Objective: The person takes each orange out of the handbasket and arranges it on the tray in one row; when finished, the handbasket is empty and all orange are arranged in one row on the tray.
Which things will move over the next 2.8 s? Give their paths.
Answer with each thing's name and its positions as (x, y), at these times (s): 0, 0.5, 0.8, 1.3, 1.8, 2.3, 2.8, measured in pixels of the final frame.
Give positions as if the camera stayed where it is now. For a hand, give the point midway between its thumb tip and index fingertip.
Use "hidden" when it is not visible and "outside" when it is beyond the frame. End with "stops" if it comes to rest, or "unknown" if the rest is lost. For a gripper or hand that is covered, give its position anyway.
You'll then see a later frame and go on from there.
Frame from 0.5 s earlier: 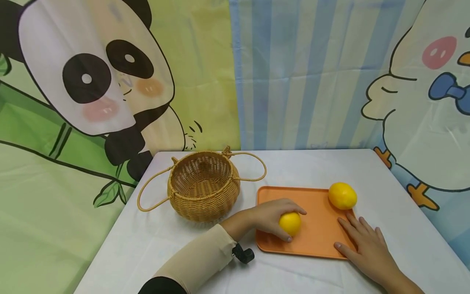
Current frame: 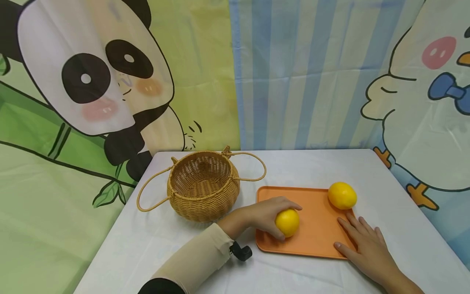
yellow-orange citrus fruit: (287, 222) (287, 210) (288, 202) (287, 195) stops
left hand: (291, 225) (293, 211) (294, 202) (293, 193) (292, 192) stops

